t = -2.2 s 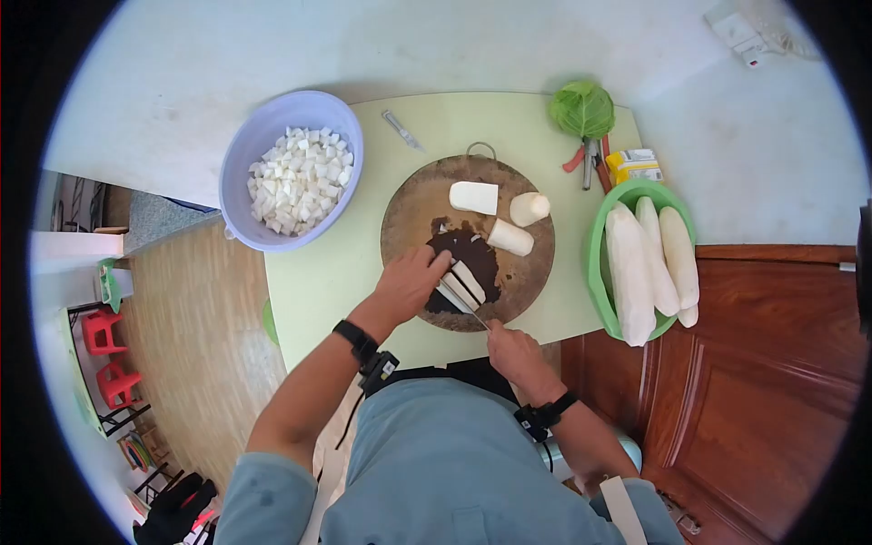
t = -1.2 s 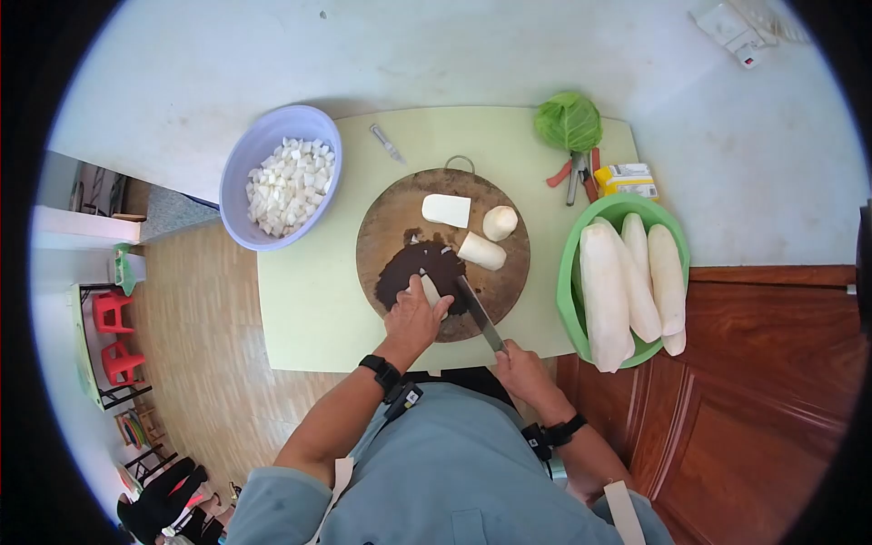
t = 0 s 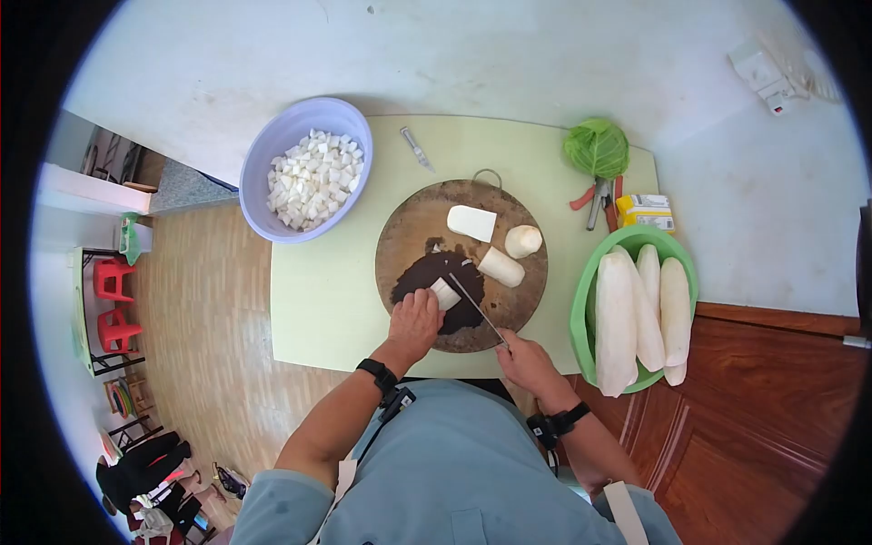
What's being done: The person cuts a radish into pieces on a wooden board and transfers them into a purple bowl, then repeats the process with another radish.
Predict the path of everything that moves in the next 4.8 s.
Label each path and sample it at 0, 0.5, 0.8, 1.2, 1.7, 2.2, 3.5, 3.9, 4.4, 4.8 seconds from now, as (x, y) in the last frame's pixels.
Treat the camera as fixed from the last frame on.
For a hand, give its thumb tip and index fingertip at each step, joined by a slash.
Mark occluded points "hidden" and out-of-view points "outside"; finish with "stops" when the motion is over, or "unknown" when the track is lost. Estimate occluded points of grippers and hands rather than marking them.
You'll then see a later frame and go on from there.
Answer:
steel cleaver: (477, 307) (466, 304) (460, 316) (460, 314) (455, 305) (450, 288) (442, 299) (451, 286) (454, 318) (452, 318)
left hand: (441, 316)/(430, 292) (446, 316)/(440, 293) (440, 316)/(441, 305) (439, 316)/(442, 305) (439, 317)/(444, 306) (440, 314)/(446, 298) (436, 316)/(441, 307) stops
right hand: (500, 348)/(499, 332) (495, 347)/(494, 326) (493, 357)/(492, 335) (493, 357)/(494, 335) (492, 344)/(494, 338) (476, 324)/(476, 316) (479, 340)/(479, 333) (479, 327)/(479, 318) (490, 359)/(488, 353) (493, 360)/(492, 353)

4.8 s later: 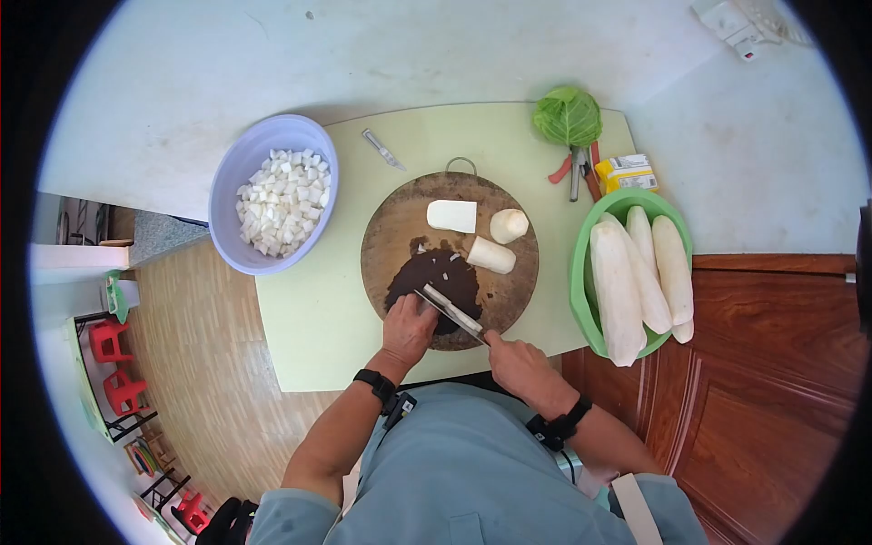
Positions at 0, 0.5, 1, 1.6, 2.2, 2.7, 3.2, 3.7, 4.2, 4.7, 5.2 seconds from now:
steel cleaver: (451, 317) (432, 302) (440, 291) (453, 282) (454, 286) (448, 287) (347, 269) (310, 261) (481, 303) (550, 355) (538, 353)
bunch of white radish strips: (426, 305) (426, 305) (429, 303) (429, 303) (429, 302) (428, 305) (397, 321) (413, 313) (426, 306) stops
chopped radish pieces: (454, 309) (444, 301) (448, 291) (460, 286) (457, 280) (460, 276) (348, 249) (278, 222) hidden hidden hidden
left hand: (432, 317)/(435, 308) (433, 318)/(435, 311) (432, 318)/(434, 304) (432, 316)/(432, 305) (432, 316)/(433, 306) (429, 320)/(429, 309) (378, 307)/(372, 292) (273, 227)/(264, 211) (416, 316)/(412, 302) (536, 299)/(547, 284) (485, 296)/(485, 288)
right hand: (500, 352)/(497, 345) (475, 333)/(474, 327) (478, 328)/(473, 304) (484, 328)/(480, 298) (481, 328)/(485, 289) (487, 332)/(483, 304) (403, 293)/(404, 287) (352, 278)/(351, 273) (496, 352)/(503, 336) (550, 404)/(561, 389) (544, 394)/(543, 390)

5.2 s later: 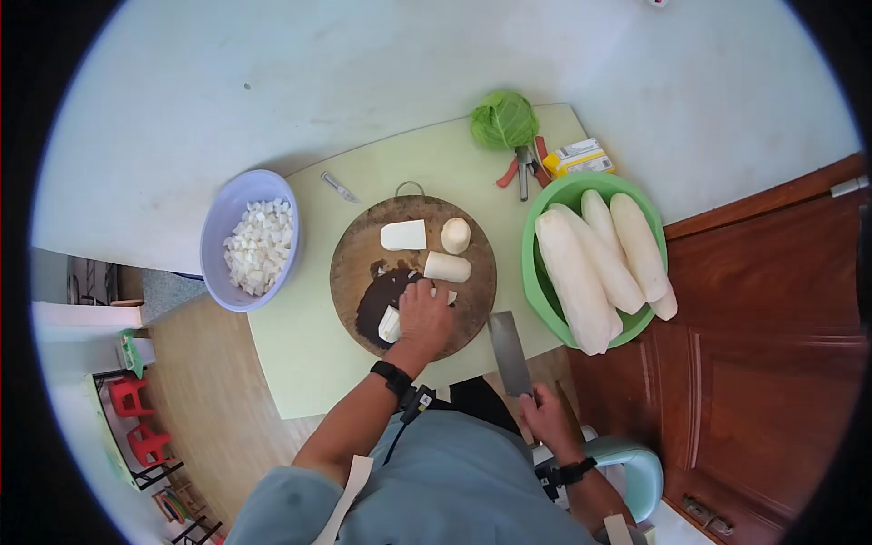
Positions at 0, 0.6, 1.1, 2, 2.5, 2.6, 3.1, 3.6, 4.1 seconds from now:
steel cleaver: (511, 356) (477, 331) (478, 324) (456, 310) (401, 332) (401, 335) (406, 335) (398, 327) (397, 308)
left hand: (443, 306)/(441, 298) (447, 307)/(445, 294) (438, 298)/(430, 294) (345, 305)/(345, 309) (397, 334)/(391, 321) stops
right hand: (523, 396)/(523, 393) (489, 364)/(488, 368) (495, 360)/(491, 360) (478, 354)/(477, 351) (448, 366)/(439, 343) (447, 368)/(440, 344) (452, 372)/(447, 349) (444, 358)/(449, 353) (432, 338)/(437, 333)

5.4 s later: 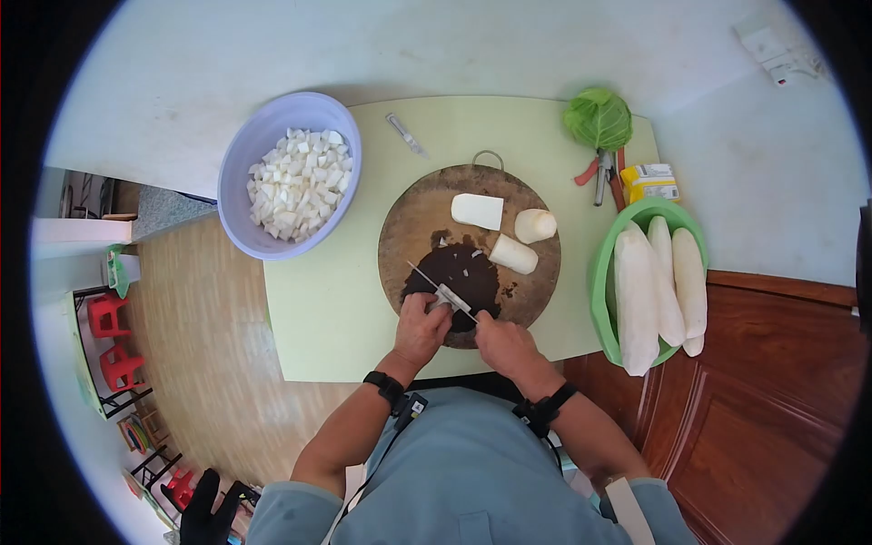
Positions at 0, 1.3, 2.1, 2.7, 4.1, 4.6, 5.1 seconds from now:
steel cleaver: (443, 292) (463, 324) (445, 311) (450, 302) (372, 240) (473, 300) (501, 301)
bunch of white radish strips: (440, 301) (435, 310) hidden hidden (410, 303) (439, 309) (447, 295)
chopped radish pieces: (456, 298) (472, 328) (458, 310) (463, 294) hidden hidden hidden
left hand: (447, 316)/(447, 306) (443, 321)/(443, 309) (443, 321)/(442, 315) (438, 325)/(437, 312) (340, 269)/(326, 253) (444, 325)/(436, 309) (448, 306)/(441, 293)
right hand: (481, 331)/(487, 326) (505, 367)/(510, 363) (489, 350)/(492, 346) (498, 341)/(505, 333) (418, 277)/(429, 248) (503, 342)/(510, 327) (527, 347)/(531, 334)

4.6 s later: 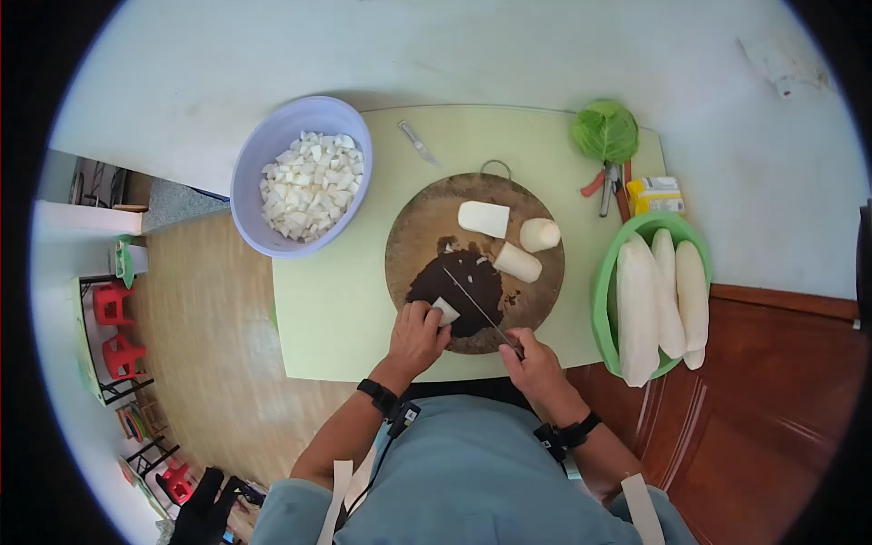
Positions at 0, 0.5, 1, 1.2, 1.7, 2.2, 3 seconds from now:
steel cleaver: (476, 305) (503, 308) (470, 324) (471, 324) (472, 324) (463, 319) (461, 319)
bunch of white radish strips: (443, 313) (451, 300) stops
left hand: (446, 329)/(440, 313) (452, 311)/(445, 298) stops
right hand: (504, 348)/(511, 333) (527, 354)/(532, 342) (510, 358)/(515, 350) (510, 360)/(515, 352) (509, 361)/(517, 356) (513, 351)/(515, 351) (505, 349)/(511, 349)

